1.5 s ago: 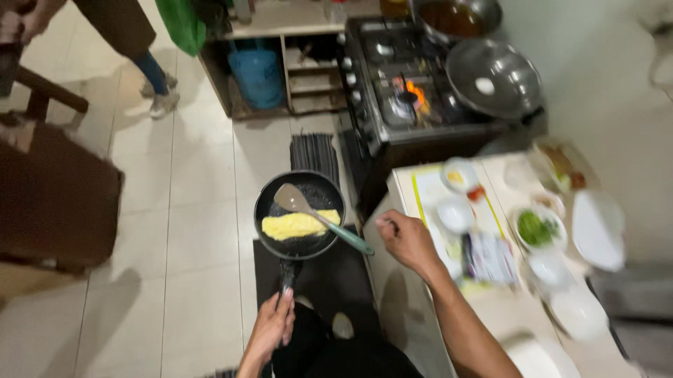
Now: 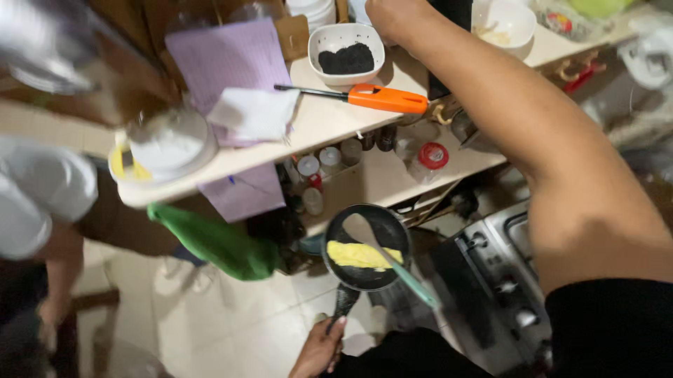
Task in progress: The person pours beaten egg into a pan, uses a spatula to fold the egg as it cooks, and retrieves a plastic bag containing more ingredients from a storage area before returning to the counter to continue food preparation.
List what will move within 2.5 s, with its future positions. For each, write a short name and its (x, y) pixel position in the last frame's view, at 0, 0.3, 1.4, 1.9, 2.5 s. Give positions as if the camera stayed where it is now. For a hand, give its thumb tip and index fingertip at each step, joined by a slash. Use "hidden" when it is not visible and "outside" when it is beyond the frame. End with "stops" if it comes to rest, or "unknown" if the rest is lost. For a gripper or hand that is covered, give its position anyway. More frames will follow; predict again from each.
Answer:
black frying pan: (366, 247) (354, 250) outside outside outside
spatula with mint green handle: (386, 256) (370, 269) outside outside outside
folded yellow omelette: (363, 255) (347, 257) outside outside outside
small pale blue plate: (360, 11) outside outside outside outside
left hand: (345, 319)/(341, 335) (314, 303)/(311, 314) outside outside outside
right hand: (387, 30)/(385, 22) outside outside outside outside

